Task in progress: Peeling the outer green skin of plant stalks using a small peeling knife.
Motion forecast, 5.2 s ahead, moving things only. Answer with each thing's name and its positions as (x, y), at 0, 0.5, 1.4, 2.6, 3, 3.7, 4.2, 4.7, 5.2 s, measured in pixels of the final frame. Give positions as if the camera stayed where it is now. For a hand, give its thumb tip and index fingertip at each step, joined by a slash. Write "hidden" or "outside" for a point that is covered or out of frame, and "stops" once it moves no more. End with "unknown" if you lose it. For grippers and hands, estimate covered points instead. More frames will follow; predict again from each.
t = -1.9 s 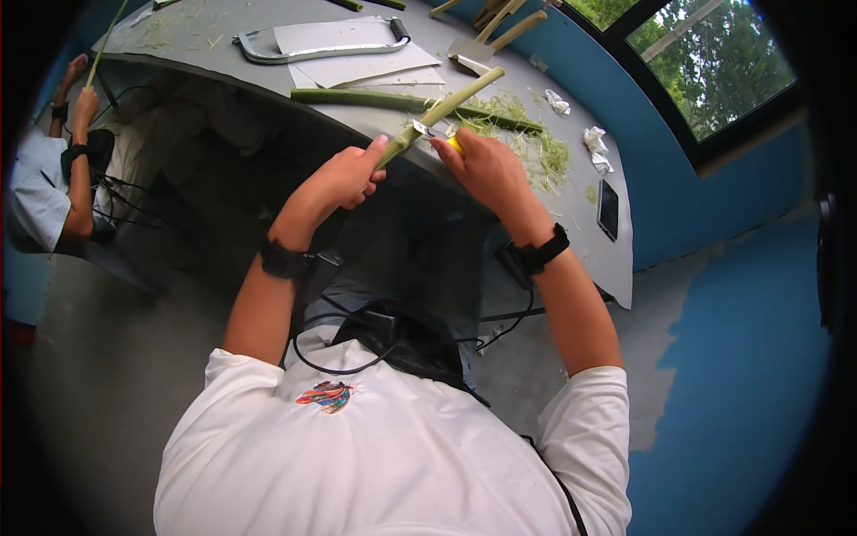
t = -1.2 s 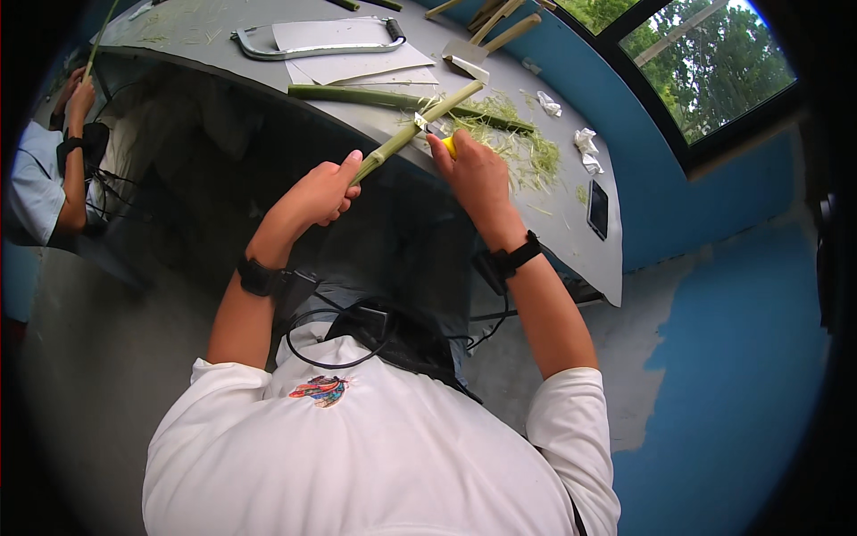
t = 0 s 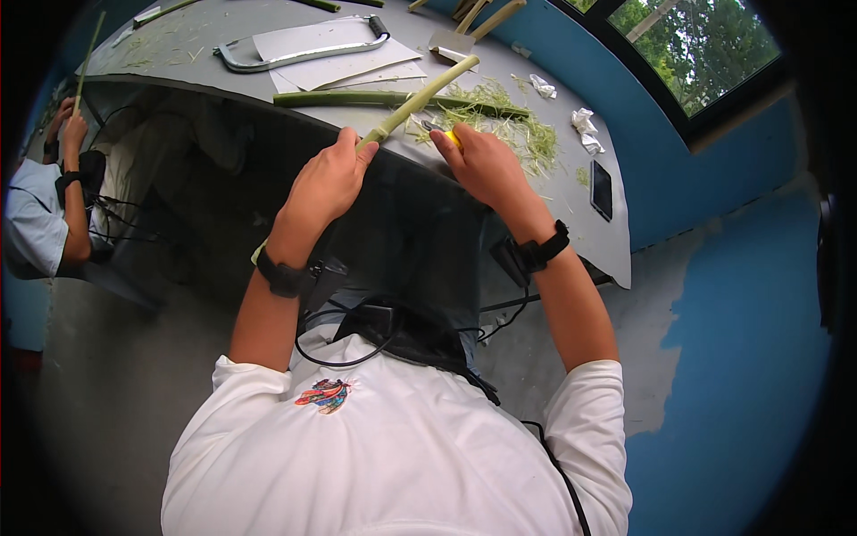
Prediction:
yellow-handled peeling knife: (446, 134) (422, 139) (440, 133) (460, 122) (499, 105) (424, 138) (450, 131) (426, 150) (436, 142)
left hand: (373, 143)/(352, 158) (379, 144)/(355, 159) (383, 154)/(357, 169) (386, 153)/(359, 166) (384, 155)/(358, 169) stops
right hand: (434, 137)/(463, 154) (407, 138)/(444, 162) (420, 132)/(458, 156) (439, 125)/(473, 147) (476, 92)/(499, 127) (409, 142)/(446, 156) (428, 129)/(463, 155) (407, 152)/(446, 173) (420, 138)/(458, 158)

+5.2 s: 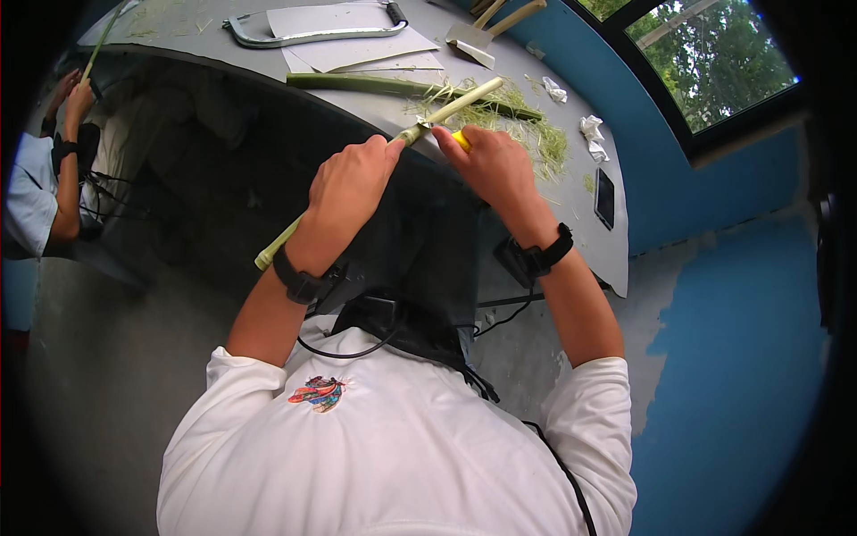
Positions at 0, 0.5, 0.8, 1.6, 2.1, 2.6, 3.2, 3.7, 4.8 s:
yellow-handled peeling knife: (454, 135) (515, 122) (494, 126) (504, 111) (481, 129) (445, 139) (476, 119) (484, 127) (449, 144)
left hand: (401, 140)/(372, 163) (398, 147)/(368, 170) (398, 146)/(370, 169) (397, 147)/(368, 171) (392, 146)/(366, 173) (391, 136)/(378, 169) (392, 136)/(371, 172) (385, 139)/(364, 179) (391, 138)/(376, 174)
right hand: (439, 131)/(473, 153) (498, 114)/(522, 144) (477, 118)/(503, 150) (491, 106)/(524, 128) (460, 125)/(491, 158) (428, 143)/(465, 161) (461, 119)/(493, 139) (466, 124)/(496, 155) (432, 148)/(466, 164)

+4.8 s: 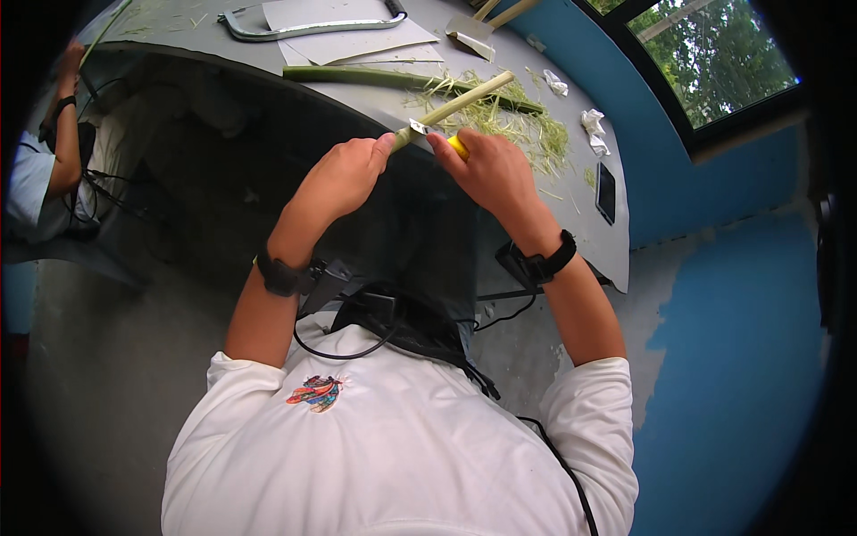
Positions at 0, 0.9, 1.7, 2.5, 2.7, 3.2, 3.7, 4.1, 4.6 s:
yellow-handled peeling knife: (449, 141) (461, 127) (520, 108) (460, 134) (511, 110) (455, 133) (473, 117) (453, 131) (468, 129)
right hand: (431, 145)/(465, 161) (452, 136)/(482, 145) (499, 108)/(527, 129) (444, 136)/(480, 159) (489, 109)/(517, 138) (440, 136)/(477, 158) (460, 119)/(491, 143) (440, 134)/(475, 150) (451, 127)/(484, 154)

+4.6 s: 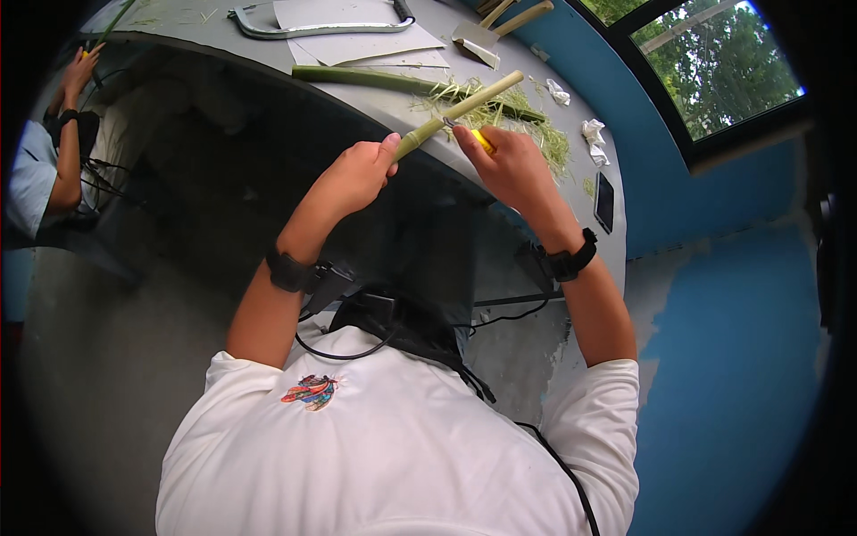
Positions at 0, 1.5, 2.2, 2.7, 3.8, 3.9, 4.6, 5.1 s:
yellow-handled peeling knife: (475, 135) (524, 117) (458, 144) (520, 115) (538, 116) (531, 118) (497, 142) (497, 142)
right hand: (459, 133)/(489, 161) (506, 116)/(531, 143) (443, 152)/(478, 164) (502, 112)/(527, 139) (520, 113)/(541, 144) (513, 114)/(534, 147) (486, 136)/(495, 167) (486, 137)/(495, 165)

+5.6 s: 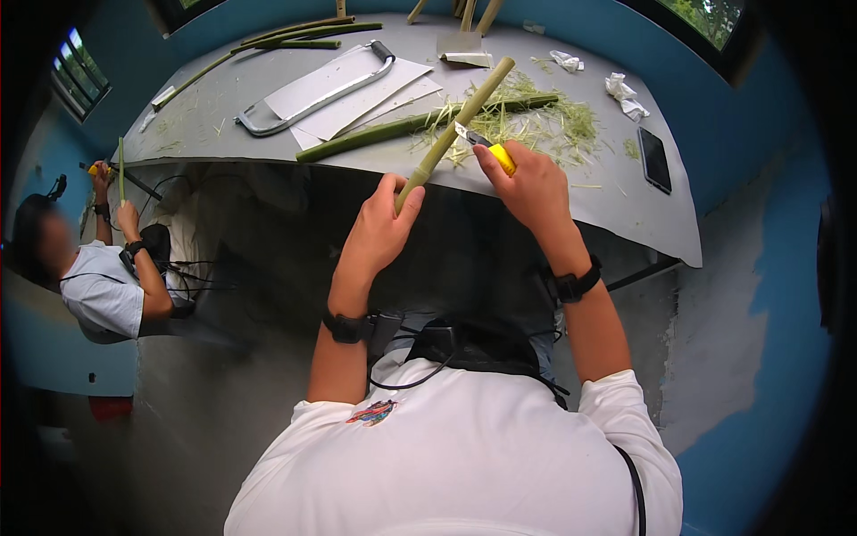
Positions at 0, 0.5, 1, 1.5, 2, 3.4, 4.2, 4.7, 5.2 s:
yellow-handled peeling knife: (494, 150) (501, 150) (500, 152) (475, 145) (458, 156) (507, 89) (458, 147) (522, 74) (456, 160)
right hand: (478, 154)/(508, 169) (488, 160)/(515, 159) (487, 161)/(513, 162) (463, 156)/(499, 160) (443, 167)/(487, 167) (489, 94)/(530, 99) (445, 161)/(485, 153) (501, 76)/(540, 92) (442, 173)/(485, 170)

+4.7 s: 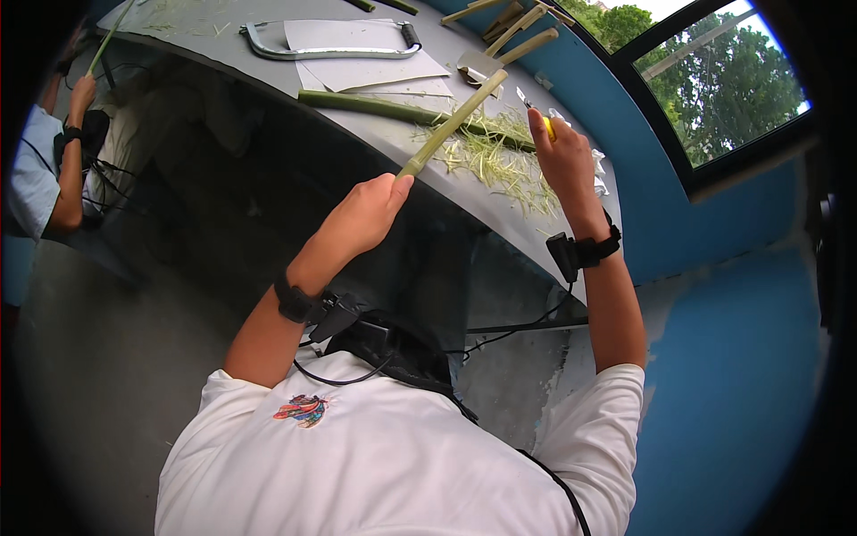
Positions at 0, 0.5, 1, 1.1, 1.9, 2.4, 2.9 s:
yellow-handled peeling knife: (544, 122) (454, 169) (482, 131) (527, 121) (454, 164) (510, 136) (455, 170)
left hand: (410, 174)/(388, 200) (410, 178)/(385, 199) (409, 184)/(384, 206) (414, 182)/(389, 203) (411, 175)/(394, 207) stops
right hand: (529, 115)/(547, 143) (439, 175)/(473, 188) (467, 133)/(497, 150) (511, 118)/(534, 141) (439, 172)/(473, 181) (492, 132)/(515, 160) (438, 179)/(474, 189)

